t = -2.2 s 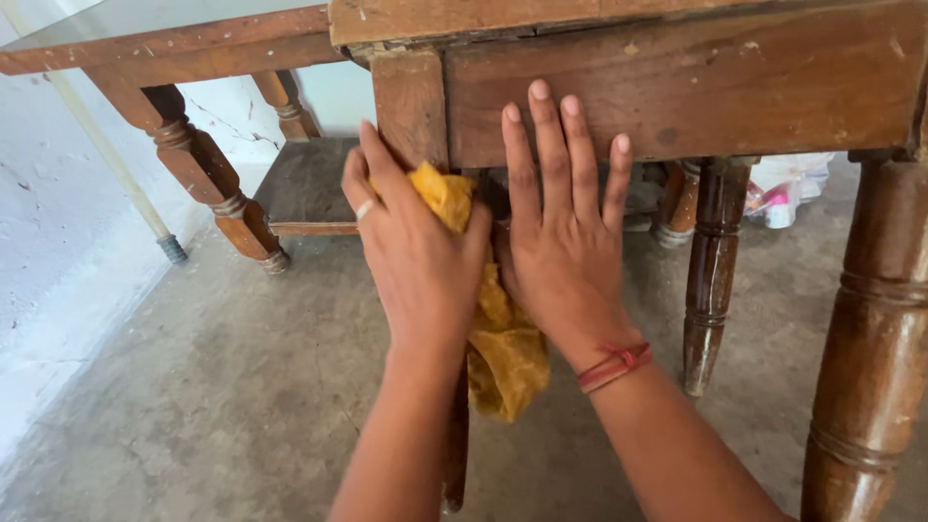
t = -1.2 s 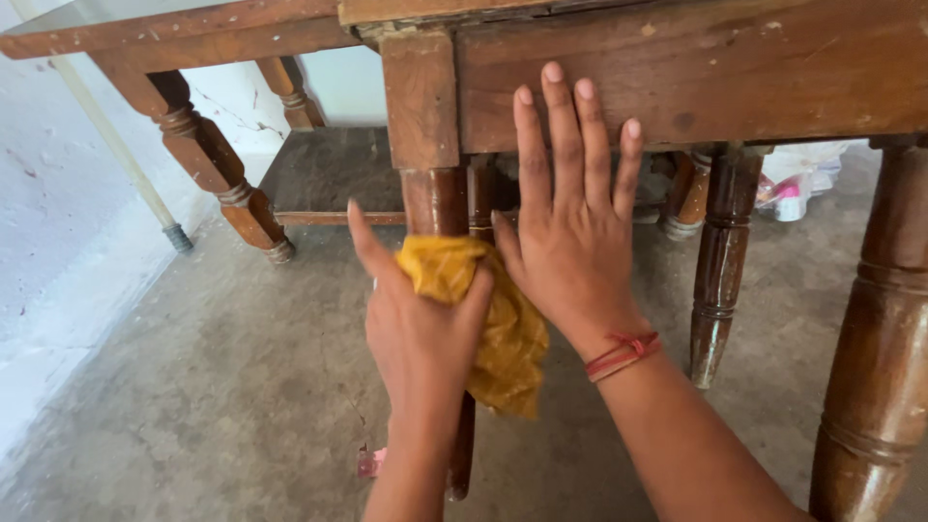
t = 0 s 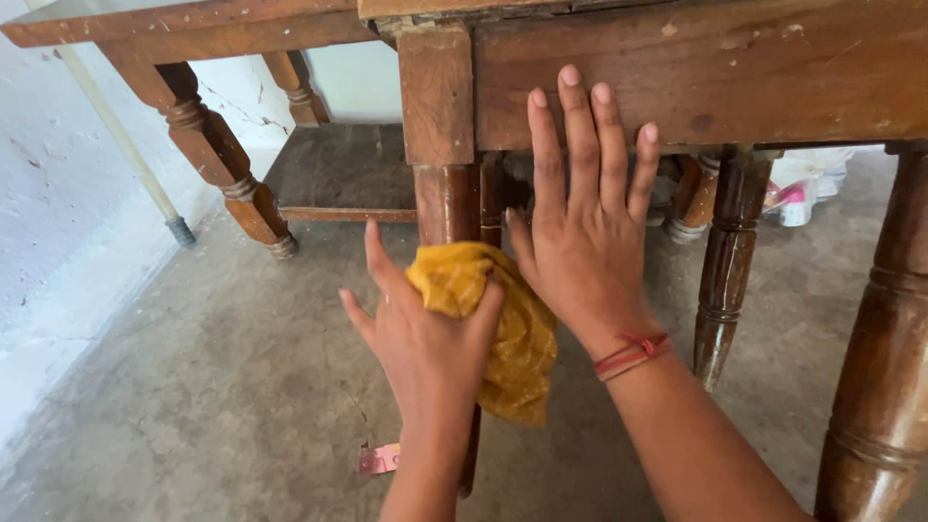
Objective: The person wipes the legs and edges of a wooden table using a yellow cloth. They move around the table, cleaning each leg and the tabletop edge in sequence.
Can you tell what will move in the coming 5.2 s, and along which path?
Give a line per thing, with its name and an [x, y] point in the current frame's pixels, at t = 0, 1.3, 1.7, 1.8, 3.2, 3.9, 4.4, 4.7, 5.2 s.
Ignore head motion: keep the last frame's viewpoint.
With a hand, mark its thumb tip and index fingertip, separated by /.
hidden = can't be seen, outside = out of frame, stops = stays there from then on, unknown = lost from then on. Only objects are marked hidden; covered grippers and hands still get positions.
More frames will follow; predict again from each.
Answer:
yellow cloth: [496, 312] [502, 308] [487, 281] [489, 310] [498, 324] [473, 304] [462, 277] [488, 325] [491, 340]
left hand: [498, 283]/[362, 223] [509, 246]/[350, 167] [497, 269]/[360, 210] [499, 287]/[373, 225] [501, 232]/[368, 179] [492, 221]/[353, 153] [466, 398]/[430, 316] [460, 450]/[393, 331] [447, 452]/[400, 318]
right hand: [513, 206]/[546, 99] [512, 201]/[546, 100] [512, 204]/[543, 101] [510, 204]/[544, 94] [507, 205]/[547, 99] [474, 254]/[490, 199] [450, 308]/[419, 292] [435, 396]/[433, 373] [445, 405]/[430, 383]

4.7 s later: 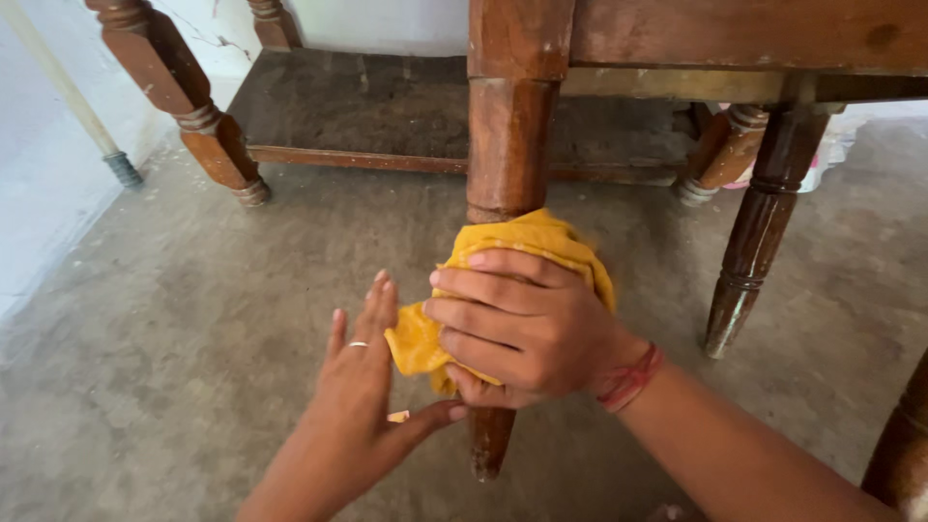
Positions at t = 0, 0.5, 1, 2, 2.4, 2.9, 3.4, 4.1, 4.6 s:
yellow cloth: [500, 276] [500, 293] [497, 292] [508, 319] [485, 270] [484, 274] [467, 284] [472, 316] [482, 322]
left hand: [462, 410]/[388, 282] [447, 411]/[397, 267] [451, 432]/[428, 294] [422, 405]/[395, 283] [438, 413]/[376, 290] [429, 405]/[375, 287] [423, 397]/[379, 285] [413, 385]/[373, 277] [411, 397]/[375, 279]
right hand: [440, 353]/[437, 327] [449, 363]/[432, 339] [454, 375]/[429, 353] [456, 410]/[444, 387] [451, 364]/[431, 318] [455, 362]/[436, 324] [460, 354]/[438, 313] [451, 377]/[432, 340] [454, 404]/[438, 369]

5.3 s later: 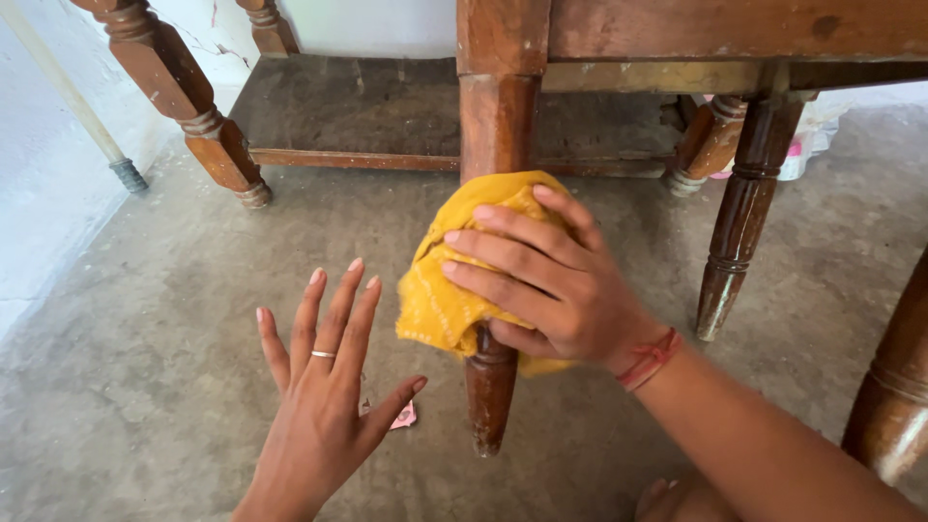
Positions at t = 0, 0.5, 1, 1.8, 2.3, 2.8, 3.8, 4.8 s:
yellow cloth: [476, 261] [472, 276] [486, 286] [494, 325] [500, 342] [505, 353] [528, 368] [514, 383]
right hand: [475, 319]/[449, 270] [471, 343]/[450, 304] [459, 366]/[441, 322] [446, 397]/[433, 374] [445, 416]/[428, 396] [456, 437]/[450, 412] [462, 433]/[457, 404] [472, 443]/[457, 424]

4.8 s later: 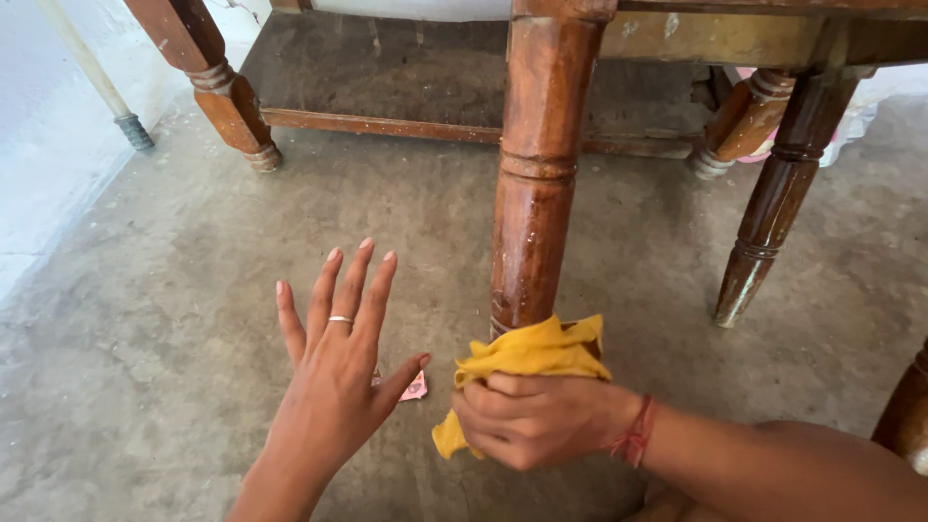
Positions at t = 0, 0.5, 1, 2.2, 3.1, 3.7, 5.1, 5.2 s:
yellow cloth: [525, 362] [500, 380] [510, 349] [485, 299] [493, 277] [533, 205] [767, 193] [864, 5]
small wooden stool-like table: [544, 123] [544, 123] [544, 123] [544, 123] [544, 123] [544, 123] [544, 123] [881, 54]
left hand: [425, 358]/[385, 257] [427, 361]/[393, 259] [438, 365]/[409, 268] [433, 356]/[405, 266] [437, 353]/[407, 262] [436, 350]/[403, 263] [448, 96]/outside outside
right hand: [480, 421]/[466, 401] [485, 424]/[480, 386] [490, 398]/[476, 366] [468, 350]/[448, 335] [515, 269]/[503, 199] [483, 210]/[508, 173] [808, 166]/[860, 60] outside

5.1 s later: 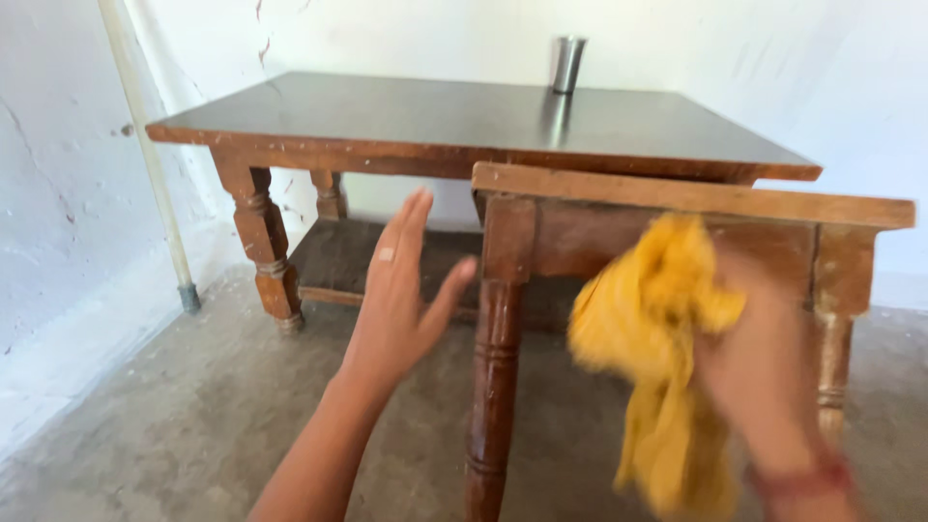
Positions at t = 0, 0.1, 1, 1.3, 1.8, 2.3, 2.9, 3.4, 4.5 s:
yellow cloth: [655, 334] [677, 240] [676, 277] [743, 286] outside outside outside outside outside
small wooden stool-like table: [638, 254] [649, 273] [676, 317] [646, 319] [869, 362] outside outside outside outside
left hand: [465, 268]/[419, 197] [482, 212]/[441, 157] [491, 270]/[479, 206] [581, 293]/[573, 228] [766, 246]/[703, 203] outside/[849, 199] outside/[860, 182] outside/[919, 168] outside/[868, 168]
right hand: [675, 318]/[687, 264] [689, 212]/[708, 165] [672, 255]/[694, 223] [739, 260]/[763, 227] outside outside outside outside outside

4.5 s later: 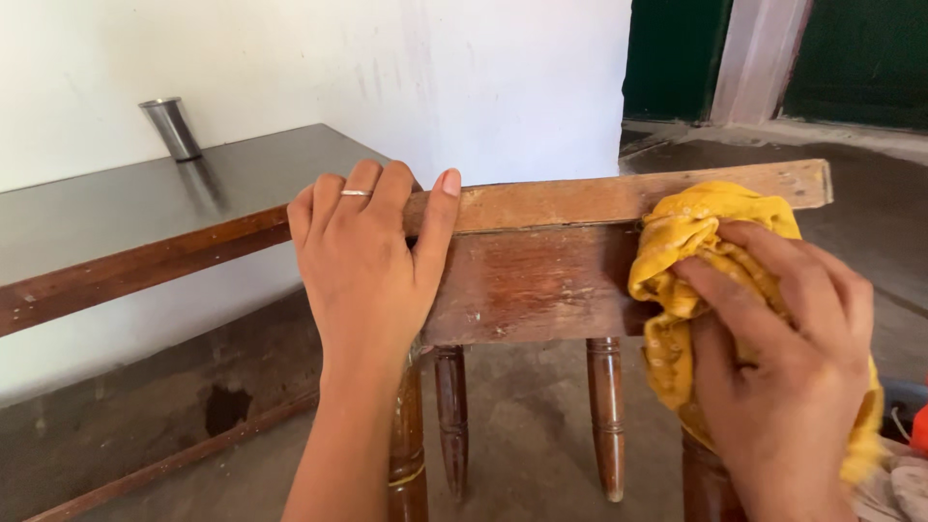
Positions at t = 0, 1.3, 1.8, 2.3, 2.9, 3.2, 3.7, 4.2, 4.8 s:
yellow cloth: [718, 283] [676, 355] [685, 365] [622, 367] [631, 332] [650, 339] [654, 321] [680, 328] [643, 334]
small wooden stool-like table: [580, 297] [597, 298] [596, 300] [601, 290] [603, 297] [595, 298] [593, 301] [592, 301] [583, 301]
left hand: [448, 176]/[409, 206] [458, 173]/[418, 206] [456, 167]/[416, 198] [460, 158]/[419, 189] [452, 168]/[416, 199] [452, 170]/[417, 204] [449, 170]/[416, 201] [444, 172]/[413, 207] [444, 177]/[416, 198]
right hand: [707, 306]/[682, 254] [591, 315]/[552, 259] [571, 340]/[537, 286] [534, 345]/[483, 288] [593, 340]/[529, 293] [641, 320]/[607, 263] [662, 320]/[635, 245] [689, 319]/[705, 266] [635, 321]/[637, 261]

